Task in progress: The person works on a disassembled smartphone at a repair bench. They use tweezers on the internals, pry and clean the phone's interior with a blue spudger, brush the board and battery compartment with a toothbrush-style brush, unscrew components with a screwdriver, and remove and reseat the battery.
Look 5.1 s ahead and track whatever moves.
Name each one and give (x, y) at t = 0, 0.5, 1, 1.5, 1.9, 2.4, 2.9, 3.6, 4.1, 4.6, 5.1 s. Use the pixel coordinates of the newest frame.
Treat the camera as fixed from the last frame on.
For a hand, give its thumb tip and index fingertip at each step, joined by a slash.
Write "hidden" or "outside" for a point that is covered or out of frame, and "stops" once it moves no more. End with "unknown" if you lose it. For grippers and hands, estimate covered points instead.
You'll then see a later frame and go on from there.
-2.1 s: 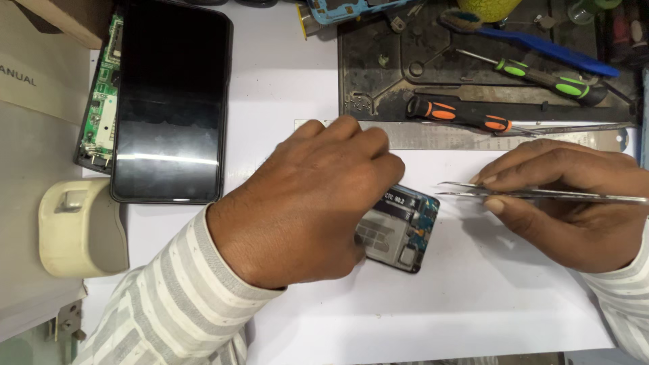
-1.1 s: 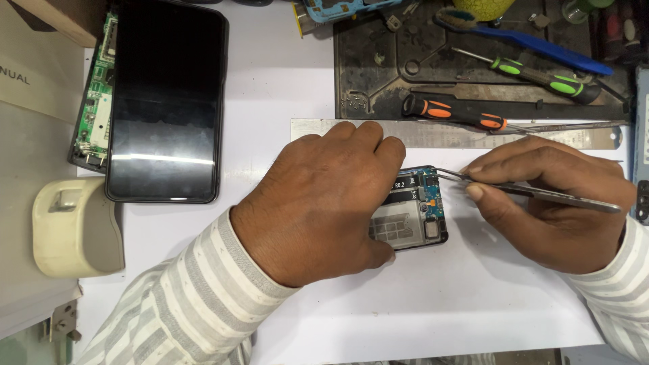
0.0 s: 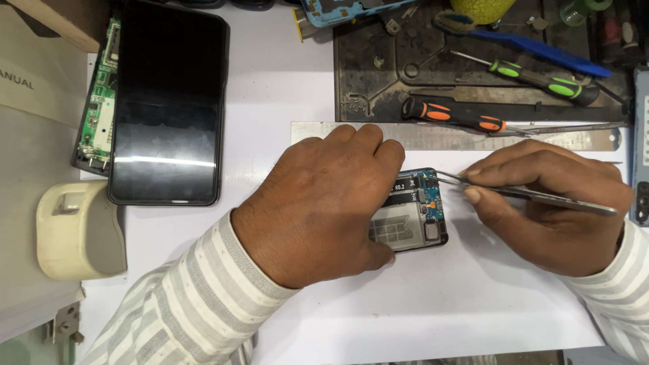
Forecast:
disassembled smartphone: (396, 213) (422, 221) (422, 221) (397, 218) (431, 214) (453, 227) (448, 219) (446, 227) (447, 228) (448, 229) (455, 231)
curved metal tweezers: (529, 195) (561, 181) (566, 185) (567, 182) (567, 184) (556, 195) (545, 190) (566, 178) (596, 176) (612, 194) (575, 197)
left hand: (380, 260)/(380, 176) (414, 245)/(424, 164) (346, 219)/(341, 159) (307, 231)/(330, 167) (352, 248)/(362, 179) (380, 249)/(400, 180) (461, 349)/(520, 250) (367, 247)/(383, 163) (363, 255)/(388, 168) (369, 259)/(395, 174) (381, 265)/(402, 173)
right hand: (474, 196)/(480, 175) (510, 178)/(528, 163) (508, 174)/(524, 167) (508, 175)/(525, 165) (508, 180)/(526, 170) (508, 200)/(519, 179) (493, 196)/(498, 173) (518, 176)/(531, 161) (541, 164)/(549, 161) (570, 201)/(577, 174) (571, 212)/(573, 191)

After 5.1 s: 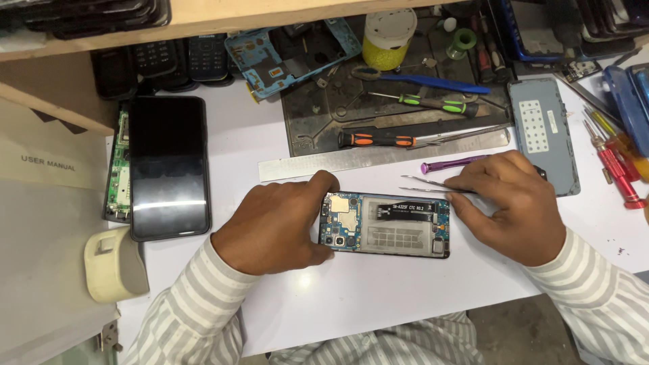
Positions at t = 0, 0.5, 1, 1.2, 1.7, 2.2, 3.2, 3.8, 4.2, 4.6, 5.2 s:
disassembled smartphone: (384, 224) (384, 223) (384, 222) (383, 222) (383, 223) (377, 229) (346, 245) (344, 241) (342, 233) (343, 235) (347, 228)
curved metal tweezers: (446, 188) (425, 176) stops
blue toothbrush: (424, 81) (424, 81) (424, 77) (422, 76) (424, 167) (417, 215) (445, 202) (427, 213) (412, 213) (412, 213) (443, 200)
left hand: (326, 254)/(330, 189) (322, 253)/(336, 178) (320, 254)/(334, 182) (321, 255)/(331, 183) (318, 252)/(329, 181) (312, 237)/(331, 182) (325, 225)/(329, 179) (336, 279)/(361, 254) (311, 330)/(368, 288) (316, 326)/(358, 288) (399, 287)/(338, 228)
right hand: (456, 198)/(451, 183) (470, 138)/(469, 122) (423, 82)/(418, 67) (420, 84)/(424, 71) (416, 175)/(416, 162) (412, 222)/(410, 210) (431, 212)/(427, 195) (424, 221)/(414, 204) (411, 225)/(398, 205) (412, 221)/(399, 205) (439, 205)/(431, 180)

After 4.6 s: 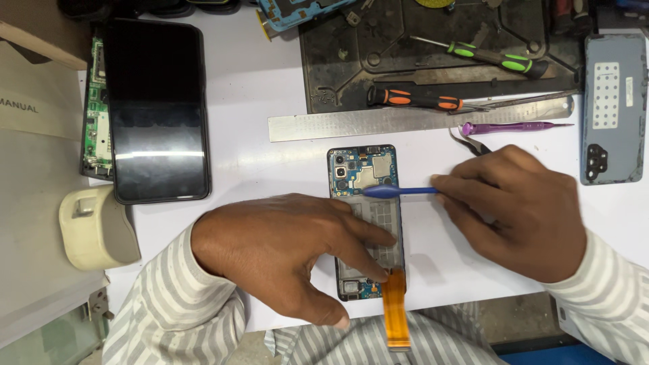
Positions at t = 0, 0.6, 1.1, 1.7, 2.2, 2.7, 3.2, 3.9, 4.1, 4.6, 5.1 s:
disassembled smartphone: (369, 215) (375, 206) (364, 194) stops
blue toothbrush: (444, 191) (490, 178) (480, 229) (459, 272) (455, 271) (456, 275) (452, 258) (444, 257) (433, 244) (451, 263) (442, 252)
left hand: (336, 326)/(386, 281) (432, 281)/(369, 211) (377, 240)/(361, 179) (374, 234)/(349, 242) stops
right hand: (452, 204)/(440, 184) (491, 189)/(486, 157) (514, 240)/(477, 220) (452, 284)/(445, 252) (448, 279)/(440, 254) (450, 269)/(440, 250) (435, 252)/(437, 230) (426, 251)/(435, 233) (421, 248)/(429, 229) (426, 248)/(437, 235) (425, 245)/(433, 228)

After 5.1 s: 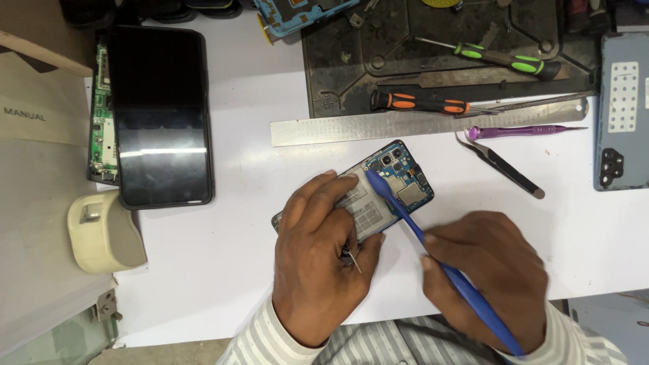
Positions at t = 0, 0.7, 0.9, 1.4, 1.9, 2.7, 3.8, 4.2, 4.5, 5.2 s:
blue toothbrush: (444, 264) (458, 274) (450, 268) (445, 262) (468, 287) (462, 281) (492, 287) (479, 289) (501, 279) (509, 280)
left hand: (374, 243)/(348, 253) (373, 243)/(349, 254) (373, 243)/(348, 255) (375, 243)/(350, 255) (374, 245)/(349, 255) (375, 243)/(350, 254) (373, 246)/(366, 246) (365, 256)/(376, 248) (370, 251)/(379, 243) (371, 250)/(378, 244)
right hand: (427, 255)/(435, 239) (435, 258)/(442, 247) (433, 257)/(440, 249) (430, 257)/(441, 246) (455, 279)/(463, 276) (450, 280)/(458, 276) (479, 275)/(485, 280) (469, 285)/(478, 286) (483, 264)/(492, 261) (491, 263)/(498, 257)

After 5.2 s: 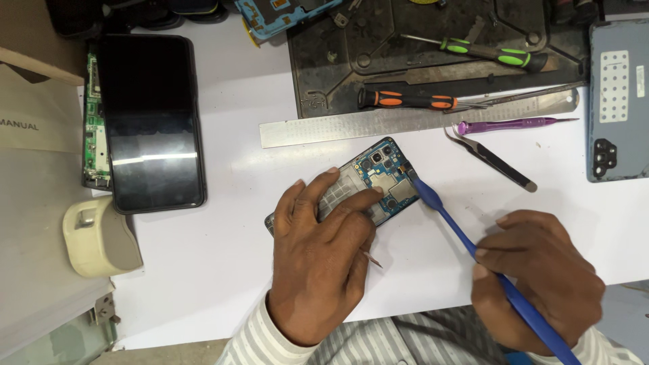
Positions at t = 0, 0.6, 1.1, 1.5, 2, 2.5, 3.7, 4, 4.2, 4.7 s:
blue toothbrush: (497, 274) (488, 262) (488, 256) (476, 262) (494, 269) (492, 277) (461, 284) (458, 286) (448, 276) (455, 277)
left hand: (359, 248)/(365, 241) (359, 251)/(365, 243) (357, 248)/(363, 243) (358, 248)/(363, 244) (357, 248)/(361, 244) (356, 250)/(362, 243) (355, 250)/(361, 246) (364, 239)/(356, 222) (363, 240)/(354, 219) (361, 239)/(353, 217)
right hand: (479, 257)/(486, 251) (470, 249)/(481, 244) (471, 243)/(481, 237) (461, 246)/(470, 244) (477, 254)/(487, 253) (475, 269)/(484, 267) (449, 281)/(456, 276) (445, 283)/(452, 283) (435, 270)/(441, 265) (442, 271)/(449, 264)

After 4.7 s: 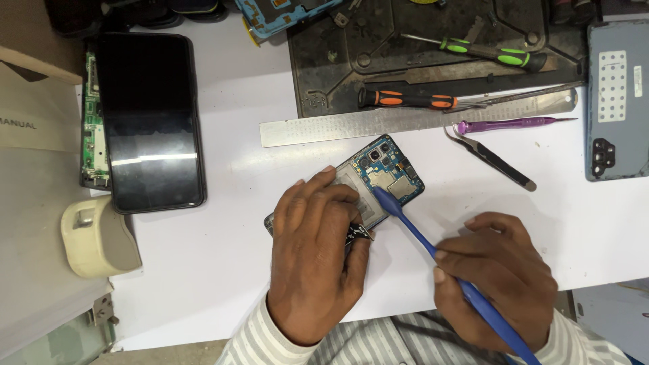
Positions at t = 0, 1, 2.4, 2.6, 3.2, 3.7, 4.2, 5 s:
blue toothbrush: (456, 276) (450, 268) (463, 223) (483, 247) (463, 218) (469, 260) (465, 256) (479, 262)
right hand: (444, 270)/(450, 263) (430, 254)/(436, 249) (447, 216)/(452, 199) (464, 234)/(471, 220) (448, 216)/(456, 197) (449, 251)/(458, 240) (444, 243)/(452, 233) (459, 250)/(468, 240)

